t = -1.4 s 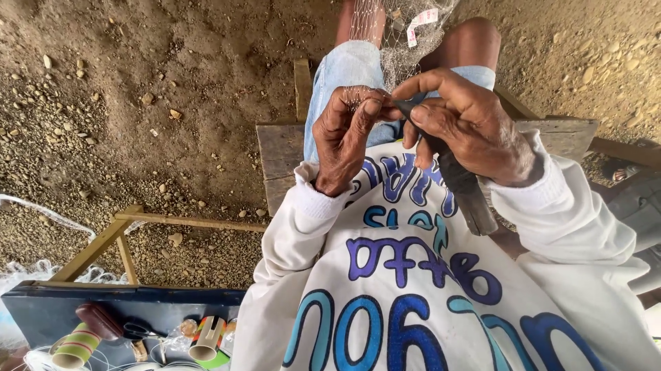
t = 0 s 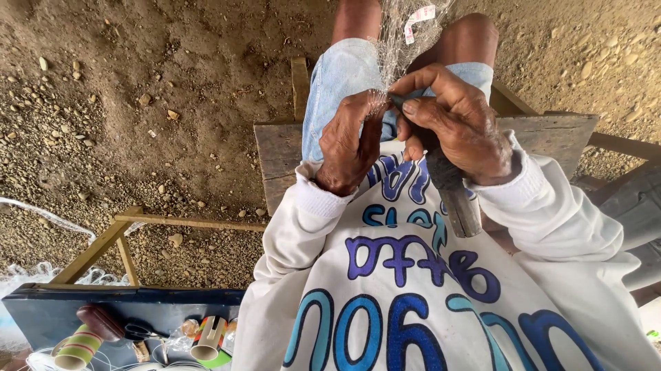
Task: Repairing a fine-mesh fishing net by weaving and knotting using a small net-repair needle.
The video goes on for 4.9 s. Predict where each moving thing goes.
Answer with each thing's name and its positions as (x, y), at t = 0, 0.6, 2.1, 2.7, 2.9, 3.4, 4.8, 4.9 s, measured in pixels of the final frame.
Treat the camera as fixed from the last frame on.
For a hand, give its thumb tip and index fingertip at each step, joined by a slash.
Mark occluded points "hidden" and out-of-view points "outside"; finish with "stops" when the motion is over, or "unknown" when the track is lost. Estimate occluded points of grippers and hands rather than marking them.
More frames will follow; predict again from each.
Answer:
fine-mesh fishing net: (401, 43) (403, 46) (469, 23) (482, 17) (485, 15) (470, 20) stops
dark-bladed knife: (446, 175) (470, 164) (449, 95) (470, 82) (480, 78) (461, 83) (464, 93) (461, 94)
left hand: (374, 110)/(379, 97) (379, 99)/(387, 95) (485, 80)/(473, 66) (483, 79)/(477, 68) (481, 80)/(476, 70) (473, 82)/(472, 76) (483, 78)/(477, 76) (483, 80)/(477, 78)
right hand: (407, 103)/(396, 93) (453, 102)/(437, 77) (433, 103)/(424, 97) (480, 82)/(465, 80) (480, 86)/(457, 76) (474, 85)/(453, 100) stops

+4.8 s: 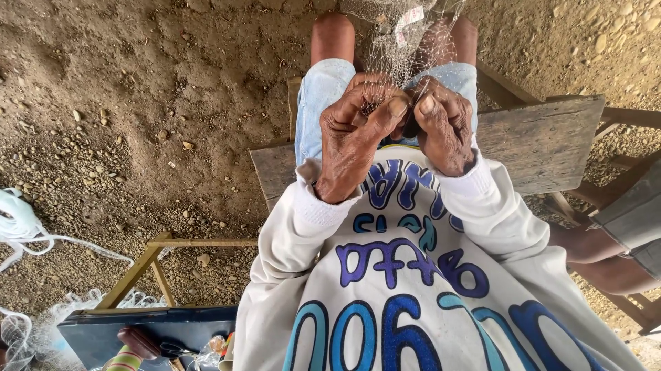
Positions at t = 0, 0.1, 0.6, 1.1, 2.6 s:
fine-mesh fishing net: (398, 46) (397, 47) (374, 44) (354, 37) outside
dark-bladed knife: (415, 106) (415, 106) (461, 115) (496, 137) hidden
left hand: (403, 100)/(403, 97) (405, 102)/(404, 99) (346, 89)/(349, 78) (316, 76)/(321, 81) (350, 143)/(351, 147)
right hand: (419, 98)/(407, 108) (420, 100)/(407, 109) (504, 84)/(462, 109) (510, 134)/(498, 141) (422, 31)/(395, 33)

